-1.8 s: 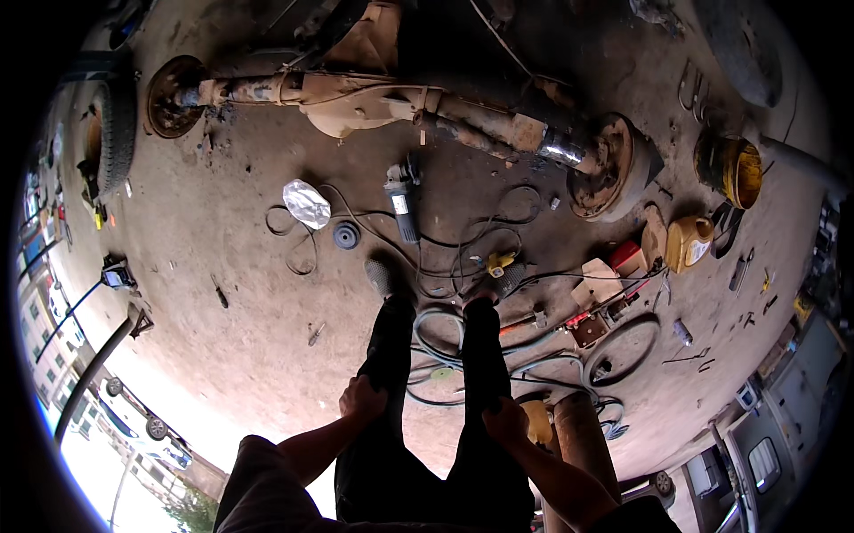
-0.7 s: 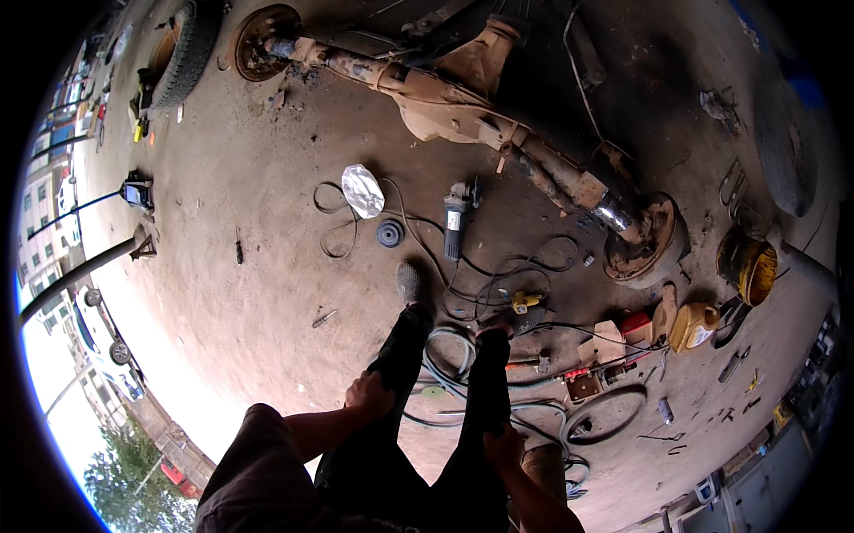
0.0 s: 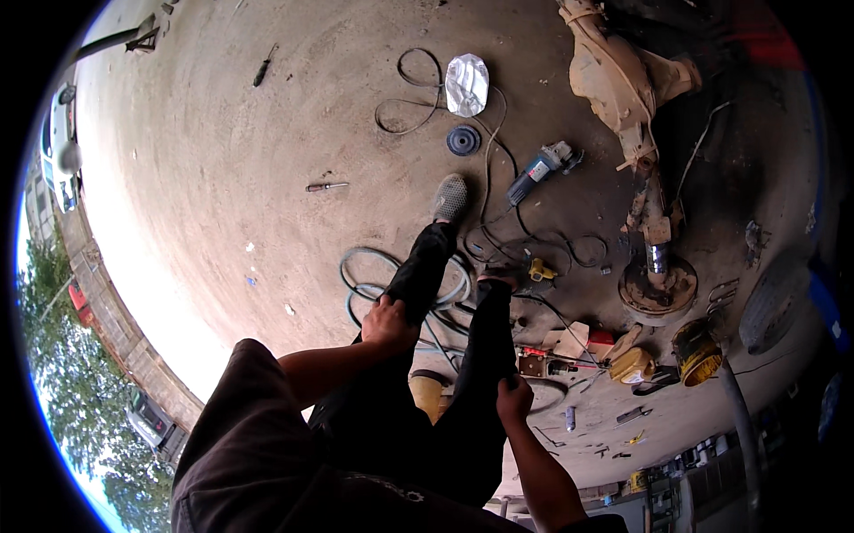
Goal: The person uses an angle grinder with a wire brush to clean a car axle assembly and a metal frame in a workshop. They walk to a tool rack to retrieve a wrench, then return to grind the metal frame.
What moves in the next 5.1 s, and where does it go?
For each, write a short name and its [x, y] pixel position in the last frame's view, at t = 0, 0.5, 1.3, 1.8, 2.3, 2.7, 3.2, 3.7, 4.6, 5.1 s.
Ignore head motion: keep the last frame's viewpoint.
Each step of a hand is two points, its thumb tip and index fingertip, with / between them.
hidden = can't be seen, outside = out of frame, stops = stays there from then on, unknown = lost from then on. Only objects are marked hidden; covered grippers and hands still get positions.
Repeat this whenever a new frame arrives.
blue angle grinder with flap disc: [539, 171] [539, 171] [540, 169] [539, 169] [539, 150] [535, 157] [525, 154] [525, 154] [525, 154] [518, 158]
yellow power socket: [540, 270] [540, 270] [540, 270] [540, 270] [540, 270] [540, 270] [540, 270] [528, 260] [529, 282] [530, 296]
left hand: [412, 326]/[400, 313] [388, 313]/[378, 304] [341, 277]/[336, 268] [419, 249]/[421, 229] [473, 215]/[491, 196] [456, 231]/[471, 217] [460, 171]/[465, 160] [471, 217]/[478, 212] [474, 225]/[478, 222] [510, 164]/[513, 129]
right hand: [504, 377]/[507, 380] [519, 351]/[530, 348] [496, 212]/[519, 218] [514, 175]/[524, 181] [503, 163]/[534, 166] [512, 153]/[513, 159] [517, 180]/[528, 187] [543, 252]/[539, 257] [539, 203]/[574, 218] [490, 173]/[506, 183]

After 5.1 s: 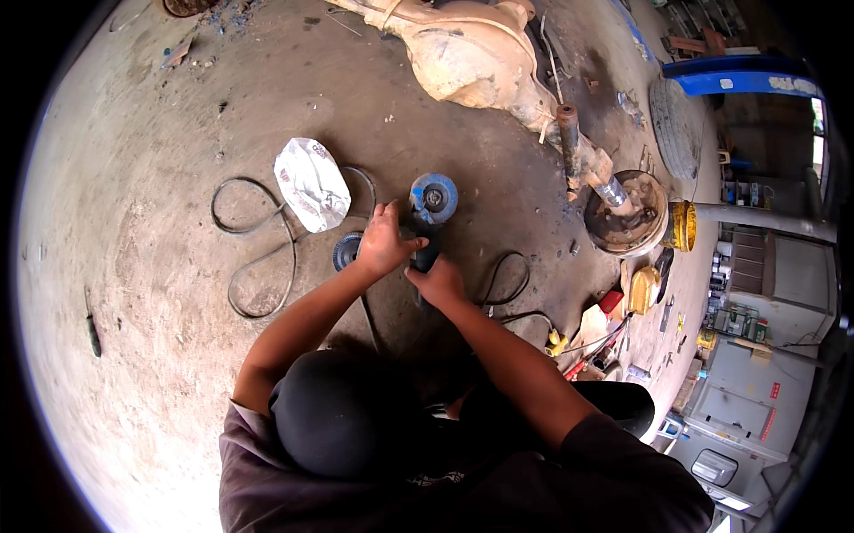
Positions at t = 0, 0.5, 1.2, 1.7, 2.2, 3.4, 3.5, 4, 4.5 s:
blue angle grinder with flap disc: [427, 227] [425, 248] [422, 252] [424, 251] [426, 252] [565, 229] [611, 271] [636, 326] [639, 308]
left hand: [421, 241]/[393, 202] [437, 238]/[413, 204] [431, 220]/[422, 202] [438, 237]/[417, 204] [445, 239]/[418, 205] [576, 200]/[561, 135] [610, 247]/[593, 160] [606, 306]/[577, 223] [608, 276]/[588, 212]
right hand: [406, 270]/[428, 266] [423, 256]/[435, 251] [408, 224]/[414, 220] [431, 186]/[438, 177] [440, 187]/[445, 179] [624, 187]/[609, 162] [617, 196]/[595, 177] [655, 199]/[626, 183] [692, 215]/[639, 158]

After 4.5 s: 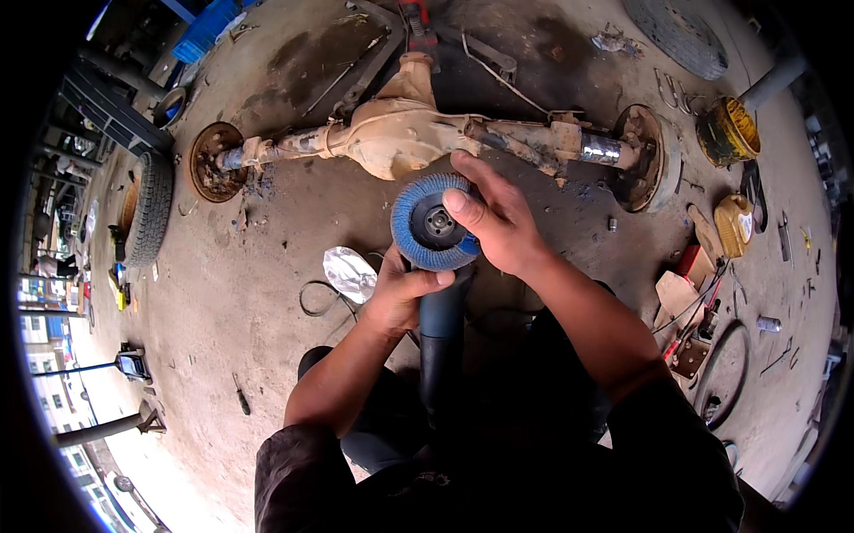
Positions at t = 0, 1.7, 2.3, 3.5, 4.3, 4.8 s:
blue angle grinder with flap disc: [442, 298] [578, 314] [605, 336] [605, 338] [605, 349] [605, 355]
hammer with red and black handle: hidden [602, 384] [694, 329] [743, 284] [817, 398] [793, 318]
left hand: [448, 276]/[446, 227] [565, 275]/[604, 271] [611, 310]/[637, 303] [609, 305]/[640, 291] [612, 327]/[640, 307] [613, 333]/[638, 308]
right hand: [449, 190]/[446, 159] [595, 377]/[594, 383] [664, 325]/[663, 325] [711, 304]/[719, 309] unknown

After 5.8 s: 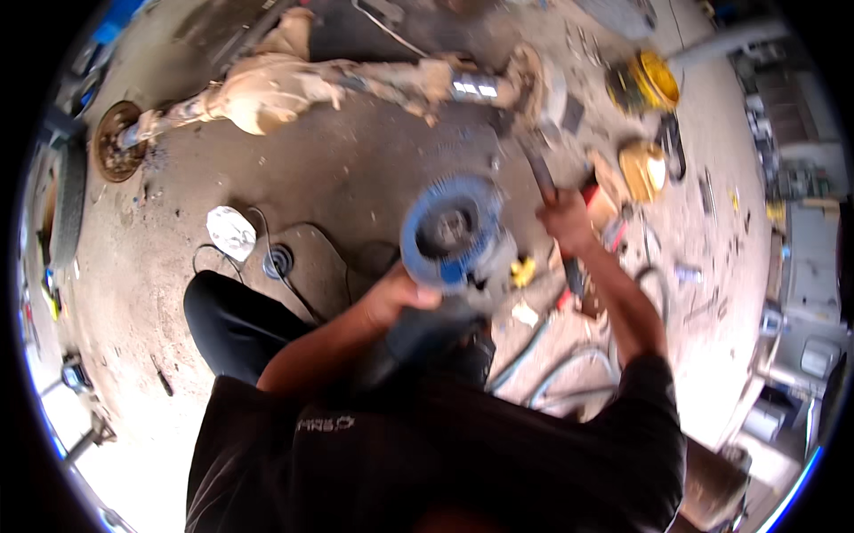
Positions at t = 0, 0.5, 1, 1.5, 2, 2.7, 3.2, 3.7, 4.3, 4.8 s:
blue angle grinder with flap disc: [443, 304] [448, 284] [439, 283] [436, 289] [430, 290] [431, 284] [430, 284] [428, 301] [431, 300] [372, 271]
hammer with red and black handle: [543, 180] [609, 238] [759, 345] [763, 272] [579, 181] [680, 206] [563, 185] [531, 183] [520, 170] [504, 245]
left hand: [433, 292]/[482, 241] [445, 276]/[486, 241] [435, 268]/[480, 240] [433, 276]/[478, 236] [430, 280]/[474, 247] [428, 263]/[474, 232] [439, 267]/[472, 218] [434, 285]/[477, 223] [442, 295]/[477, 251] [396, 249]/[384, 189]
right hand: [540, 214]/[541, 212] [566, 229]/[566, 226] [767, 355]/[760, 364] [717, 249]/[725, 269] [560, 217]/[566, 218] [622, 221]/[634, 232] [544, 215]/[554, 215] [534, 220]/[533, 215] [529, 206]/[532, 202] [492, 256]/[494, 259]

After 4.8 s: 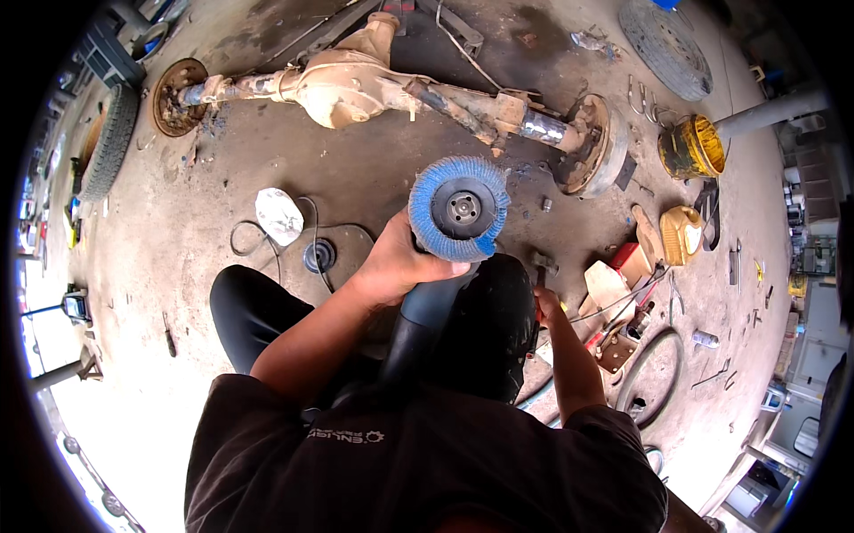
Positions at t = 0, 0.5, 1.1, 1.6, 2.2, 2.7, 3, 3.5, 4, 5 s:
blue angle grinder with flap disc: [438, 285] [488, 253] [507, 272] [505, 269] [501, 279] [506, 290] [520, 289] [546, 282] [548, 270] [527, 266]
hammer with red and black handle: [540, 285] [525, 304] [525, 304] [525, 304] [525, 304] [525, 304] [525, 304] hidden hidden hidden
left hand: [468, 269]/[462, 211] [515, 251]/[491, 191] [535, 259]/[522, 205] [536, 256]/[528, 209] [537, 264]/[531, 214] [540, 269]/[539, 218] [544, 278]/[541, 227] [550, 281]/[550, 232] [544, 278]/[541, 217] [538, 269]/[528, 206]
right hand: [527, 294]/[528, 297] [592, 188]/[584, 166] [556, 215]/[570, 192] [557, 236]/[562, 219] [575, 191]/[560, 198] [574, 202]/[559, 206] [570, 222]/[564, 214] [582, 229]/[575, 220] [577, 226]/[567, 214] [567, 218]/[563, 203]

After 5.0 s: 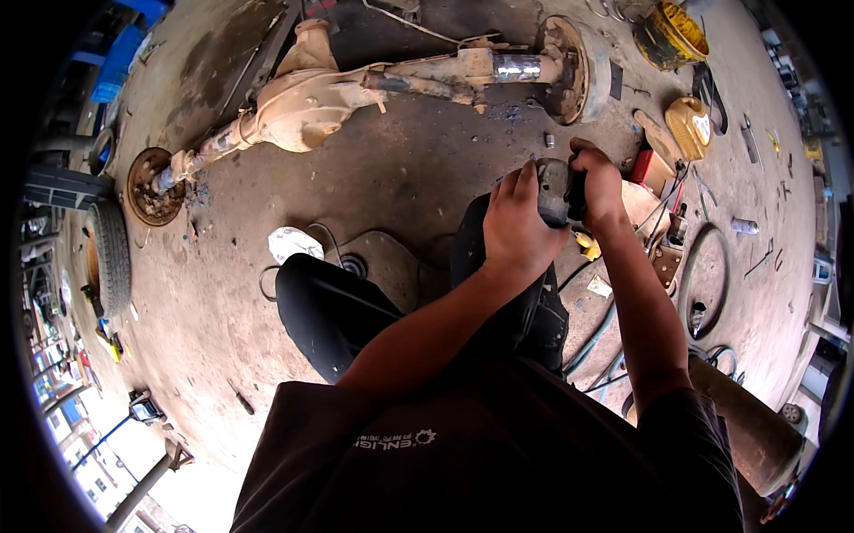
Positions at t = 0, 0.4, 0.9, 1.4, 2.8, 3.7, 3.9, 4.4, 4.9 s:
blue angle grinder with flap disc: [551, 220] [559, 211] [556, 215] [545, 232] [524, 264] outside outside hidden hidden
left hand: [563, 221]/[531, 162] [573, 223]/[537, 162] [556, 183]/[530, 159] [552, 215]/[519, 184] [538, 277]/[491, 288] outside/[189, 525] outside/[156, 521] unknown
right hand: [574, 157]/[565, 141] [581, 158]/[568, 141] [584, 158]/[570, 138] [567, 169]/[558, 152] [490, 214]/[495, 199] outside/[282, 493] outside/[282, 522] [147, 501]/[148, 490] [93, 394]/[97, 389]

